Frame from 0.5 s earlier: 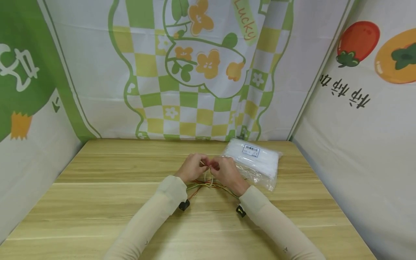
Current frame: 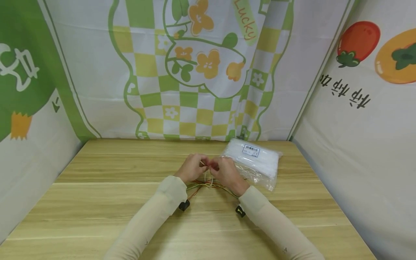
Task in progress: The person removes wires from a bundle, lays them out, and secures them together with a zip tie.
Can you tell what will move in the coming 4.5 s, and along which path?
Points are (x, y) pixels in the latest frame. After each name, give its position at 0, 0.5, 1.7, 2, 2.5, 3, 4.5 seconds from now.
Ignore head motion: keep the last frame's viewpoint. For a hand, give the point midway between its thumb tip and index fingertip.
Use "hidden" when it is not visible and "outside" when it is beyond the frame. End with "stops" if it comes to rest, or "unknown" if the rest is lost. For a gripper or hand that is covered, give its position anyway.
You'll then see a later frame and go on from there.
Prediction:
left hand: (205, 167) (204, 162) (207, 166) (205, 167) (206, 167) (204, 174) (202, 186)
right hand: (203, 165) (202, 165) (207, 165) (207, 164) (206, 164) (206, 156) (202, 156)

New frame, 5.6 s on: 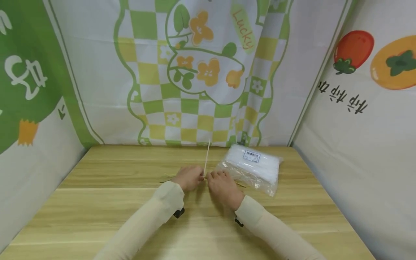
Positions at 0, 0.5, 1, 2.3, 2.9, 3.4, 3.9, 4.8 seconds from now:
white zip tie: (207, 159) (207, 156) (210, 156) (205, 170) (208, 169) (205, 167) (204, 169) (199, 173)
left hand: (197, 179) (194, 179) (195, 180) (184, 180) (183, 177) (175, 177) (171, 177) (165, 182)
right hand: (206, 180) (204, 180) (202, 180) (217, 181) (217, 180) (222, 177) (226, 177) (227, 181)

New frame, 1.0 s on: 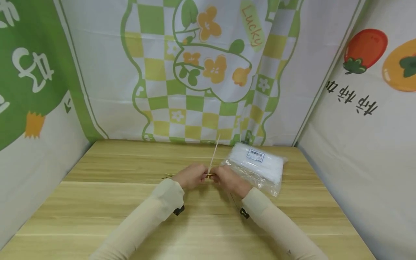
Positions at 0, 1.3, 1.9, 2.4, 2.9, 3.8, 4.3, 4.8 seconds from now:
bundle of colored wires: (209, 175) (211, 176) (211, 175) (209, 173) (208, 173) (203, 180) (205, 184) (204, 188)
white zip tie: (214, 154) (209, 168) (212, 168) (209, 165) (208, 167) (203, 171) stops
left hand: (198, 178) (187, 177) (187, 175) (179, 174) (175, 174) (169, 179) (173, 184) (176, 188)
right hand: (206, 178) (221, 179) (221, 178) (226, 176) (230, 176) (231, 180) (232, 184) (229, 186)

